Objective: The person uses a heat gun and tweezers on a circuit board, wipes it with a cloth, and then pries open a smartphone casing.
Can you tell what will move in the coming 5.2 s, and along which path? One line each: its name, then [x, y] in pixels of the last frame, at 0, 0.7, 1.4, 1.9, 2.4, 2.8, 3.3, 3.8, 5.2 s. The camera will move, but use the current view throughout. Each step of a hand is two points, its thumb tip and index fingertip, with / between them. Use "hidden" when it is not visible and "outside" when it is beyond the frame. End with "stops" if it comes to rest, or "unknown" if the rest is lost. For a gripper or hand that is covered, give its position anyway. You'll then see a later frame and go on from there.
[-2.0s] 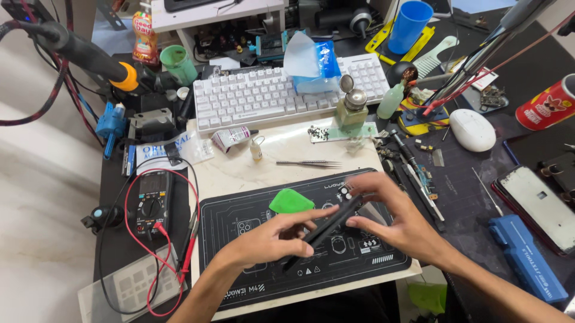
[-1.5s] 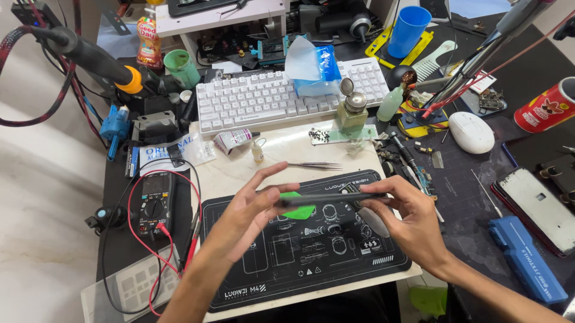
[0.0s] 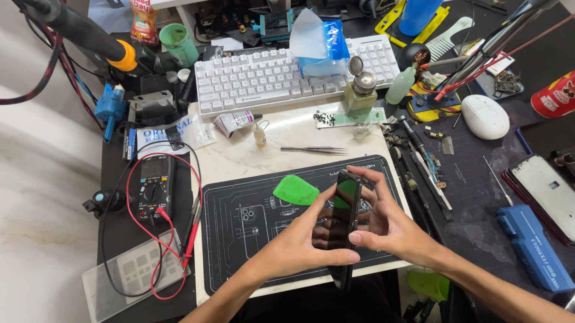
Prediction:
black smartphone body: [342, 224] [346, 226] [335, 217] [334, 213] [333, 211] [333, 211] [334, 211] [336, 211] [323, 210]
black phone back cover: [354, 224] [358, 226] hidden hidden hidden hidden hidden hidden [339, 213]
left hand: [353, 260]/[340, 184] [352, 265]/[340, 189] [339, 258]/[320, 176] [342, 249]/[313, 174] [340, 245]/[311, 174] [341, 244]/[311, 175] [338, 248]/[312, 177] [337, 250]/[318, 179] [337, 230]/[318, 178]
right hand: [353, 239]/[350, 170] [355, 242]/[352, 175] [367, 207]/[352, 175] [362, 202]/[350, 174] [361, 197]/[351, 173] [366, 188]/[351, 175] [367, 187]/[355, 183] [369, 183]/[357, 186] [358, 202]/[344, 206]

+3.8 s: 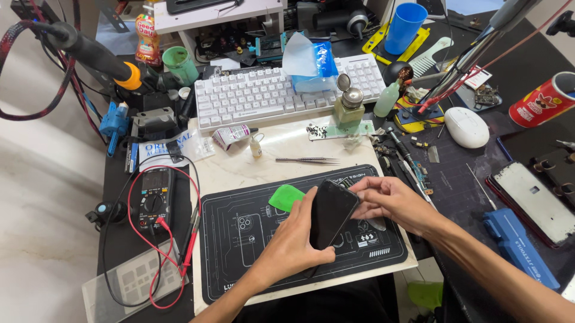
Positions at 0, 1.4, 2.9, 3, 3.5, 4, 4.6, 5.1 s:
black smartphone body: [330, 218] [317, 217] [304, 215] [303, 213] [306, 211] [380, 222] [407, 245] [401, 239]
black phone back cover: hidden [332, 219] [324, 214] [324, 212] [331, 212] [417, 230] [446, 252] [440, 241]
blue plastic tool case: [519, 249] [519, 249] [519, 249] [519, 249] [519, 249] [530, 241] outside [564, 197]
left hand: [331, 255]/[311, 188] [331, 236]/[312, 186] [324, 222]/[325, 204] [323, 221]/[323, 204] [331, 220]/[325, 208] [405, 240]/[398, 220] [431, 261]/[425, 242] [431, 252]/[424, 236]
right hand: [360, 190]/[350, 194] [350, 209]/[337, 213] [350, 205]/[333, 209] [350, 201]/[334, 202] [409, 182]/[413, 165] [499, 251]/[515, 206] [551, 209]/outside [539, 205]/[566, 170]

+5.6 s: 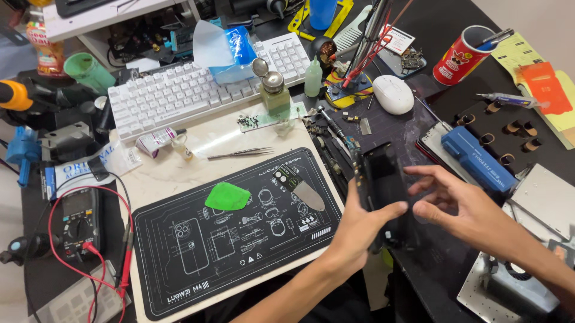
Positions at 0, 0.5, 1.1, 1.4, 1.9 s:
black smartphone body: [367, 199] [367, 191] [358, 195] [318, 218] [245, 215]
black phone back cover: [388, 190] [434, 173] [397, 176] stops
left hand: [403, 207]/[378, 174] [383, 196]/[381, 177] [354, 187]/[357, 182] [318, 207]/[320, 189] [248, 210]/[247, 184]
right hand: [413, 206]/[412, 174] [440, 182]/[439, 155] [406, 197]/[412, 192] [373, 209]/[370, 197] [298, 201]/[306, 180]

